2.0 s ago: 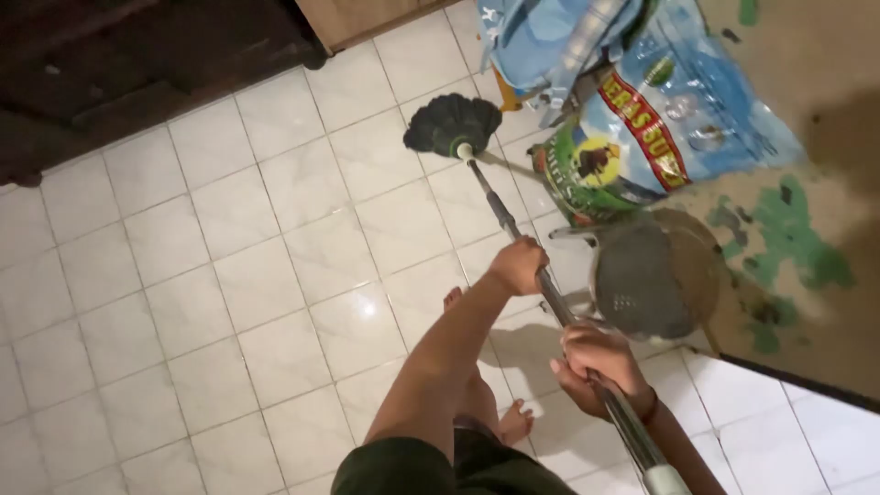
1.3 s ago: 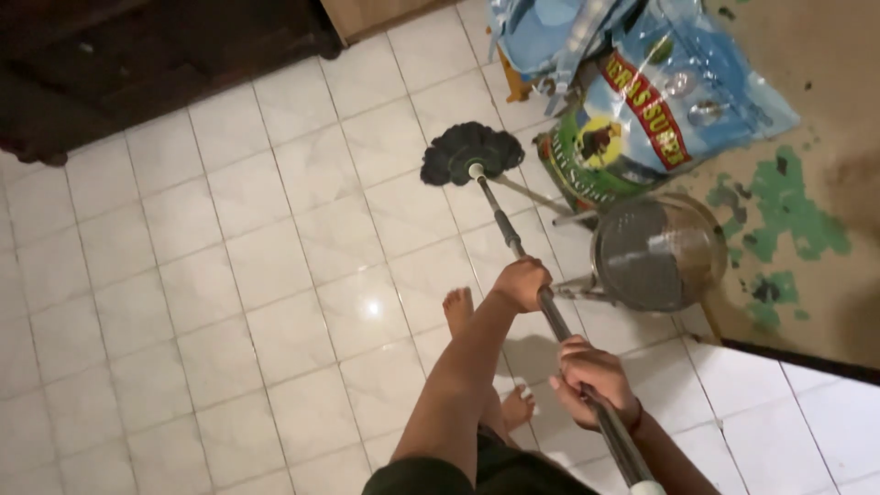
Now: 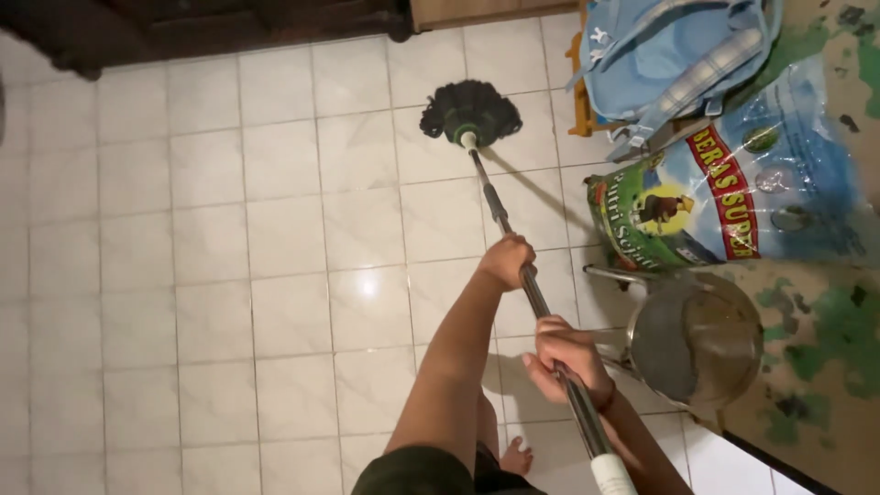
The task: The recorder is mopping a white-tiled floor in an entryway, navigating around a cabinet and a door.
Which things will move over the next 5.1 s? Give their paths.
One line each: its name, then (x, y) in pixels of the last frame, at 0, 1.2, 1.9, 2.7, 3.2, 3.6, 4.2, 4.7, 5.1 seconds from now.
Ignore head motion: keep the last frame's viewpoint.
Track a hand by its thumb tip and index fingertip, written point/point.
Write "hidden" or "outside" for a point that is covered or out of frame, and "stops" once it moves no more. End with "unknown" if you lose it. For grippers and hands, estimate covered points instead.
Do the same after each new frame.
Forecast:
mop with dark head and metal handle: (495, 205) (444, 270) (384, 169) (469, 494) outside (396, 372) (369, 300) (480, 457) outside
left hand: (530, 269)/(523, 268) (500, 331)/(492, 329) (442, 231)/(436, 235) outside outside (477, 389)/(466, 393) (431, 339)/(422, 341) (521, 494)/(510, 492) outside
right hand: (528, 355)/(557, 365) (485, 421)/(512, 433) (398, 275)/(420, 284) outside outside outside (398, 446)/(424, 455) outside outside

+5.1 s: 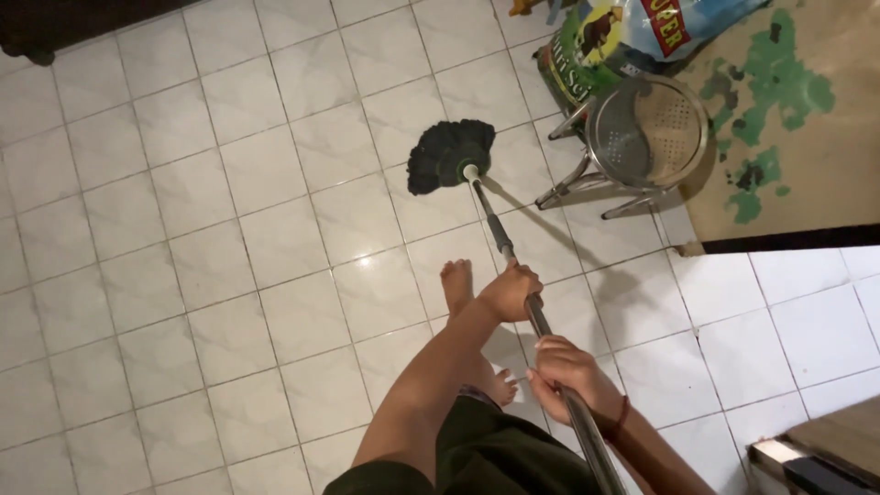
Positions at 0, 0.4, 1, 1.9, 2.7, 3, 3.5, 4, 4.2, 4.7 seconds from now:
mop with dark head and metal handle: (499, 234) (494, 155) (483, 3) (533, 189) (546, 134) (544, 40) (553, 36) (556, 226) (561, 293) (543, 281)
left hand: (538, 305)/(528, 302) (526, 238)/(517, 237) (497, 99)/(492, 96) (548, 261)/(537, 252) (560, 215)/(552, 212) (556, 130)/(548, 129) (575, 116)/(567, 118) (592, 272)/(580, 274) (599, 334)/(590, 337) (591, 320)/(581, 325)
right hand: (531, 369)/(560, 386) (520, 258)/(544, 267) (468, 79)/(488, 83) (532, 300)/(556, 315) (555, 244)/(586, 249) (553, 128)/(581, 127) (587, 105)/(616, 107) (631, 356)/(665, 361) (650, 450)/(691, 456) (639, 423)/(674, 427)

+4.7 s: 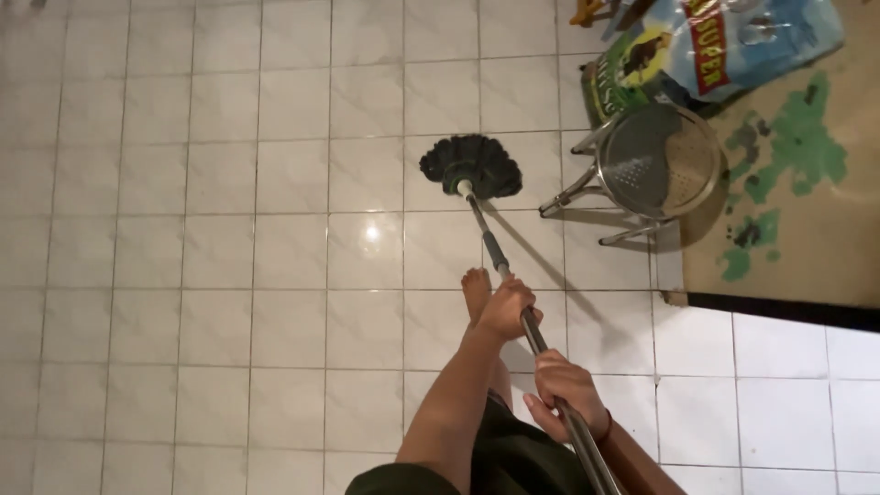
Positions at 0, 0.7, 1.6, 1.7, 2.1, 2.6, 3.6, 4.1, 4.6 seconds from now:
mop with dark head and metal handle: (495, 252) (447, 80) (515, 221) (532, 244) (532, 260) (440, 178) (550, 303) (555, 332) (435, 305)
left hand: (535, 310)/(524, 312) (503, 150)/(493, 155) (585, 249)/(575, 255) (601, 268)/(590, 273) (595, 281)/(582, 280) (503, 212)/(493, 206) (598, 290)/(586, 297) (597, 310)/(591, 319) (479, 294)/(477, 301)
right hand: (529, 393)/(558, 404) (476, 171)/(495, 159) (605, 288)/(595, 280) (628, 312)/(617, 306) (639, 325)/(625, 324) (524, 222)/(515, 222) (678, 365)/(678, 360) (684, 382)/(670, 384) (521, 365)/(512, 367)

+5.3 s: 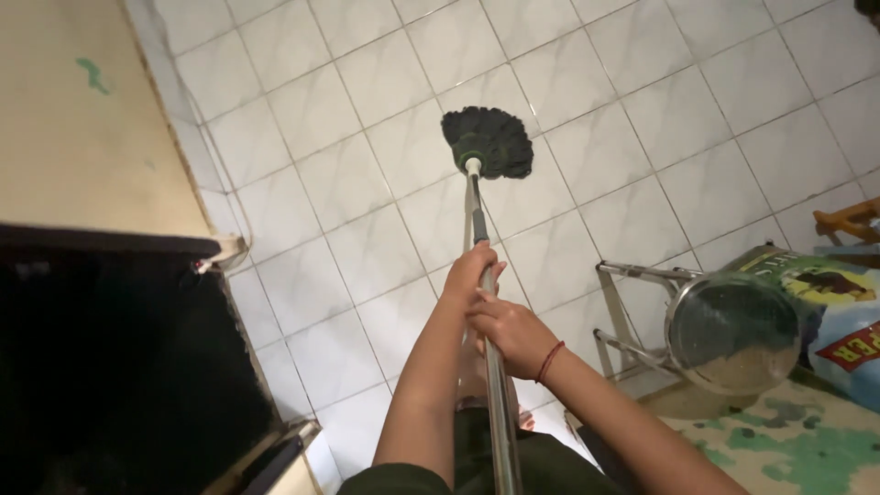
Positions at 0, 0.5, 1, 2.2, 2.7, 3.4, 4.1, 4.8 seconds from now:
mop with dark head and metal handle: (478, 227) (436, 402) (407, 364) (324, 311) (344, 483) (261, 452) (148, 369) outside
left hand: (506, 264)/(492, 269) (463, 402)/(463, 395) (451, 373)/(442, 378) (380, 321)/(375, 328) (396, 467)/(398, 473) (320, 431)/(318, 445) (216, 362)/(213, 375) outside
right hand: (482, 337)/(473, 326) outside outside (342, 432)/(337, 426) outside outside (171, 473)/(174, 467) outside

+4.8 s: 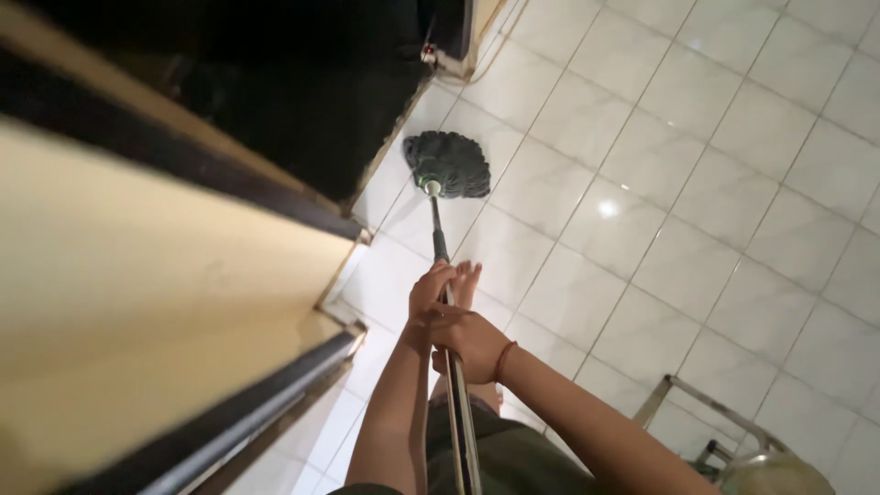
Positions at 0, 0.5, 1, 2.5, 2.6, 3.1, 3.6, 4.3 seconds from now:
mop with dark head and metal handle: (440, 245) (408, 314) (427, 214) (484, 309) (489, 350) (526, 412) (628, 275) (635, 302)
left hand: (465, 287)/(458, 278) (436, 336)/(431, 338) (465, 245)/(452, 255) (489, 358)/(473, 357) (494, 403)/(478, 398) (490, 449)/(491, 448) (560, 326)/(566, 326) (573, 342)/(569, 336)
right hand: (440, 361)/(438, 354) (419, 444)/(424, 430) (456, 313)/(464, 309) (434, 441)/(449, 464) outside outside (593, 407)/(605, 434) (576, 426)/(574, 449)

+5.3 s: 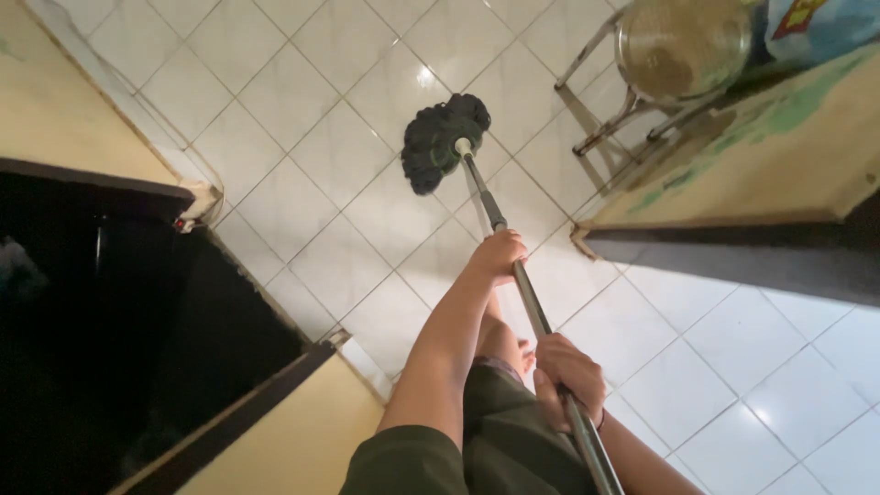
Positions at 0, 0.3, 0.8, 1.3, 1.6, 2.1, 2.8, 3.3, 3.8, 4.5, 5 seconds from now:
mop with dark head and metal handle: (492, 210) (494, 101) (515, 10) (554, 141) (582, 243) (584, 249) (537, 117) (547, 208) (583, 373) (475, 317) (400, 271)
left hand: (523, 260)/(517, 264) (520, 180)/(515, 179) (531, 102)/(528, 103) (565, 209)/(565, 205) (581, 274)/(581, 270) (586, 288)/(585, 284) (551, 189)/(554, 185) (572, 243)/(567, 246) (609, 369)/(602, 371) (523, 318)/(519, 320) (456, 284)/(455, 287)
right hand: (541, 369)/(546, 380) (548, 207)/(553, 221) (561, 80)/(574, 94) (612, 277)/(616, 290) (650, 421)/(656, 436) (655, 436)/(665, 448) (609, 235)/(635, 244) (653, 364)/(683, 374) outside (595, 486)/(623, 491) (491, 424)/(514, 418)

